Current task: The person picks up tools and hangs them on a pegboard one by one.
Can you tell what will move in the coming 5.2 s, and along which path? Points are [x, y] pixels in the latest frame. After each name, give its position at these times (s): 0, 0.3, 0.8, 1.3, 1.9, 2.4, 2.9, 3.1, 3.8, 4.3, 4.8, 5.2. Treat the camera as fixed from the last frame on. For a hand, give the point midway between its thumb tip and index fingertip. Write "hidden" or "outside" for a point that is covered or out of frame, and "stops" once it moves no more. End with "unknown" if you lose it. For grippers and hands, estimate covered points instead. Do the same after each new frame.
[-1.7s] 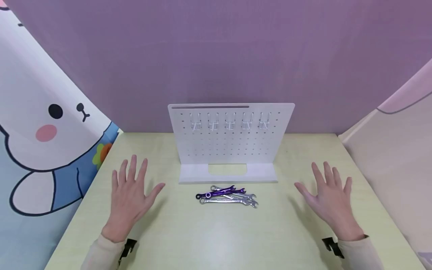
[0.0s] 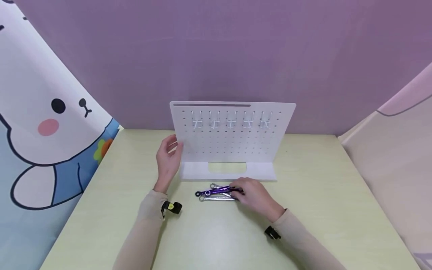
dark purple combination wrench: [216, 190] [216, 190] [218, 190] [220, 189] [221, 181] [221, 175] [219, 170] [219, 167] [211, 152] [207, 146] stops
right hand: [228, 191] [229, 190] [228, 190] [229, 190] [229, 185] [227, 180] [224, 176] [223, 173] [215, 161] [212, 157] stops

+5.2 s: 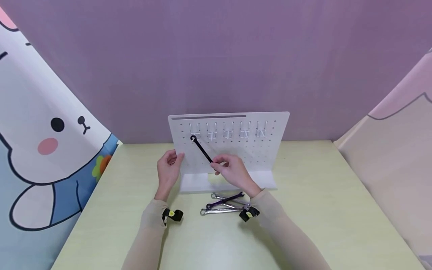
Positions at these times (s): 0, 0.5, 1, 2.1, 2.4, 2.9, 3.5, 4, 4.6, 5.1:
dark purple combination wrench: [205, 154] [205, 153] [204, 151] [198, 149] stops
dark purple combination wrench: [225, 200] [225, 200] [225, 200] [225, 200] [225, 200] [225, 200] [225, 200] [226, 200] [227, 191] [229, 175]
right hand: [210, 165] [209, 164] [208, 163] [198, 159] [196, 159] [203, 165] [226, 196] [231, 201] [229, 194] [228, 179]

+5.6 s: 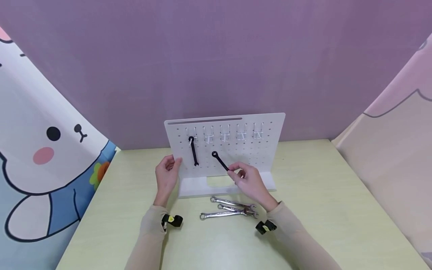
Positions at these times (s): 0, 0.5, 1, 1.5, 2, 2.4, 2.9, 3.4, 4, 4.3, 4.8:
dark purple combination wrench: [226, 169] [221, 164] [217, 161] [217, 159] [217, 157] [217, 156] [214, 154] [212, 153] [210, 151] stops
right hand: [226, 172] [222, 168] [218, 166] [218, 164] [217, 163] [217, 162] [213, 160] [211, 158] stops

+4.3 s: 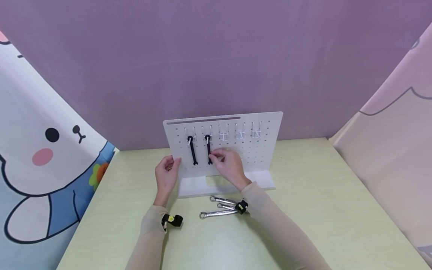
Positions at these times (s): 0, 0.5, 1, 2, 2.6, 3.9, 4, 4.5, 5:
large silver combination wrench: [225, 212] [225, 212] [225, 212] [225, 212] [226, 213] [223, 201] [223, 198] [226, 186] [227, 178]
right hand: [208, 156] [210, 156] [218, 173] [227, 214] [227, 216] [224, 206] [223, 202] [225, 190] [227, 183]

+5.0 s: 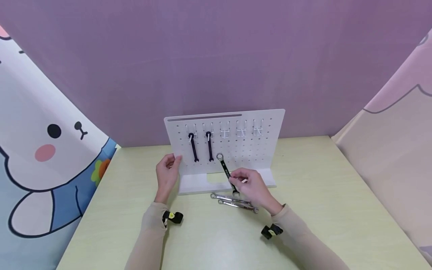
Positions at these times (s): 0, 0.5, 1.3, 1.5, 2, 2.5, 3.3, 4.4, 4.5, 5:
large silver combination wrench: [228, 175] [227, 169] [228, 161] [228, 160] [228, 158] [228, 157] [228, 156] [228, 149] stops
right hand: [228, 180] [227, 173] [228, 165] [228, 165] [228, 162] [228, 161] [228, 158] [228, 152] stops

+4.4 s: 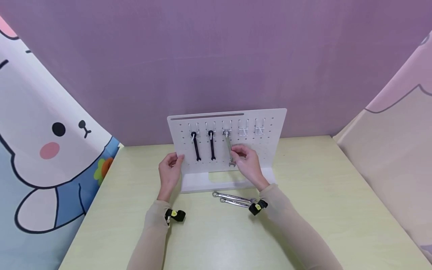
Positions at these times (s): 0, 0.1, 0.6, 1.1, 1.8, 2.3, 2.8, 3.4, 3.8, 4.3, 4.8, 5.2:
right hand: [229, 152] [229, 151] [228, 151] [229, 152] [229, 153] [231, 155] [232, 162] [230, 177] [231, 187] [232, 196] [233, 199] [233, 201]

